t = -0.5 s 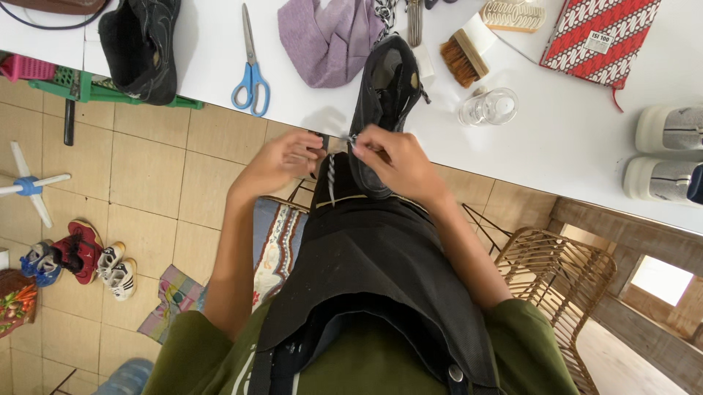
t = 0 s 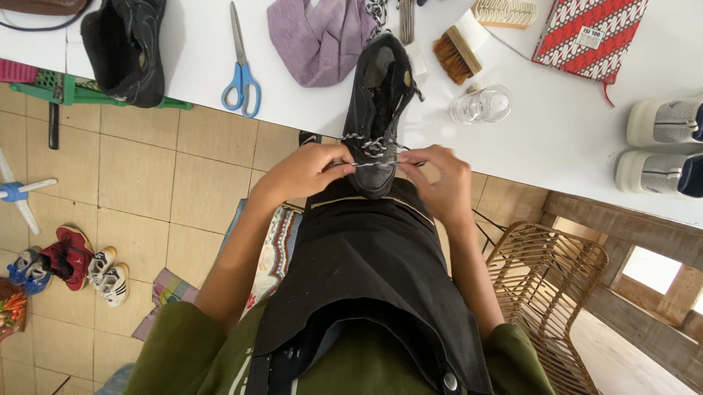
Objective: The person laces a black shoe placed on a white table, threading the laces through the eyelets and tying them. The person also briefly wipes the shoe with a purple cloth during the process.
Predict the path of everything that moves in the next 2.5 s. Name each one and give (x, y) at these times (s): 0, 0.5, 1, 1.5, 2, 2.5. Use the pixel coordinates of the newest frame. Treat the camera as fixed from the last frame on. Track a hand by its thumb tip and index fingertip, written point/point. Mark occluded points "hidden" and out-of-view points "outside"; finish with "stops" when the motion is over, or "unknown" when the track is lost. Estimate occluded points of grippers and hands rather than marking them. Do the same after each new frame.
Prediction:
black and white shoelace: (375, 162) (372, 152) (369, 166) (372, 172) (373, 155) (372, 142)
left hand: (352, 166)/(353, 171) (358, 179)/(353, 184) (345, 163)/(343, 169) (362, 175)/(362, 170) (371, 164)/(366, 154) (371, 136)/(360, 124)
right hand: (398, 167)/(399, 159) (364, 172)/(366, 179) (426, 159)/(433, 139) (375, 174)/(377, 173) (372, 167)/(373, 164) (381, 135)/(387, 137)

